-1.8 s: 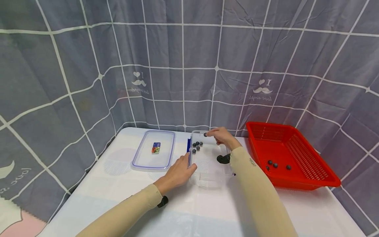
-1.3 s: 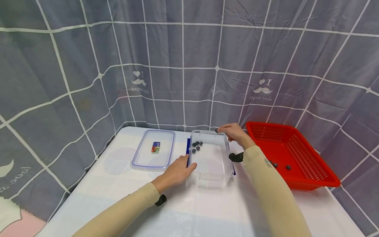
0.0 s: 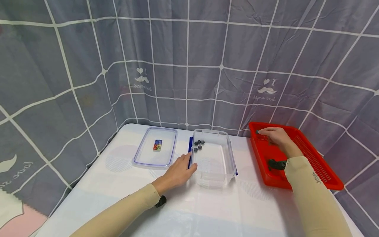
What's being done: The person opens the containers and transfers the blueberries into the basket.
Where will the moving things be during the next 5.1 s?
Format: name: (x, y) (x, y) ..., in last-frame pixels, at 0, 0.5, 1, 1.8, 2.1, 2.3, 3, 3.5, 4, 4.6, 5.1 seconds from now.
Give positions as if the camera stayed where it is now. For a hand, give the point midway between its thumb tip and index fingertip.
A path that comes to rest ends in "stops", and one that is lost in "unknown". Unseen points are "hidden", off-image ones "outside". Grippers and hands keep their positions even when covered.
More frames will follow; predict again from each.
blueberry: (258, 132) (265, 140) (269, 147) (276, 154) (272, 159) stops
right hand: (258, 132) (266, 140) (274, 149) (281, 155) (282, 156) (276, 151) (239, 132) (214, 132) (201, 137) (198, 144) (198, 146)

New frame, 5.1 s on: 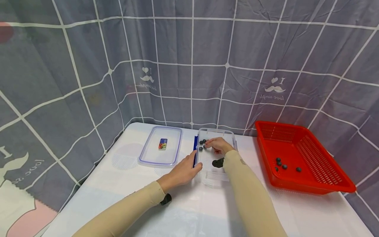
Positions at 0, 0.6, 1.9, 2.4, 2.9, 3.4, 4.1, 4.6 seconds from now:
blueberry: (205, 147) (205, 148) (213, 133) (226, 130) (251, 132) (273, 141) (285, 162) hidden
right hand: (204, 146) (203, 147) (212, 133) (226, 130) (250, 132) (272, 142) (285, 161) (272, 148)

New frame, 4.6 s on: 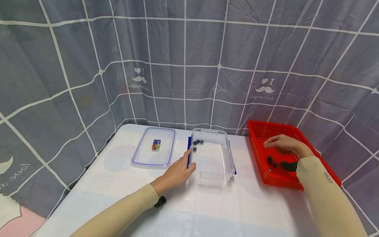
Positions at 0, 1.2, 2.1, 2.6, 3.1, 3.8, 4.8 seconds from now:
blueberry: (194, 149) (194, 149) (194, 149) (194, 149) (194, 149) (194, 149) (205, 137)
right hand: (263, 147) (210, 136) (197, 142) (194, 148) (193, 150) (193, 150) (203, 138)

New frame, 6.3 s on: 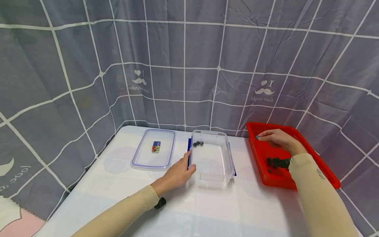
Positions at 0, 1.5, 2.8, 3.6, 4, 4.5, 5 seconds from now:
right hand: (257, 139) (263, 147) (206, 136) (200, 142) (200, 144) stops

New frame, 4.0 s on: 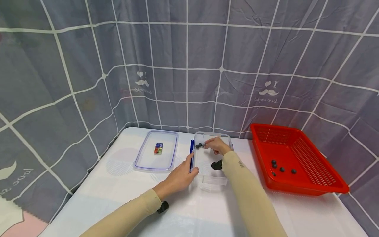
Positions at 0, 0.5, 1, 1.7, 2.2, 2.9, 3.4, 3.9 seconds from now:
blueberry: (204, 145) (203, 147) (203, 148) (204, 144) (208, 140) (229, 135) (251, 136) (268, 148)
right hand: (203, 146) (201, 148) (201, 149) (203, 145) (207, 140) (227, 135) (249, 138) (268, 150)

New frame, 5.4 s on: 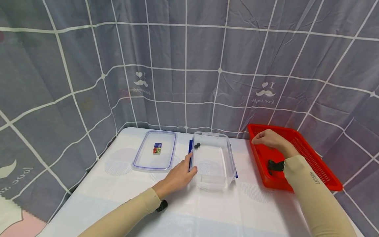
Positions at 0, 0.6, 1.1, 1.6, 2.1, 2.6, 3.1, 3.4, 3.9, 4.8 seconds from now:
blueberry: (196, 147) (196, 147) (196, 147) (196, 147) (196, 147) (196, 147) (197, 147) (196, 148) (197, 149) (204, 137)
right hand: (251, 143) (224, 136) (205, 136) (197, 140) (195, 145) (195, 147) (195, 148) (194, 149) (195, 149) (203, 137)

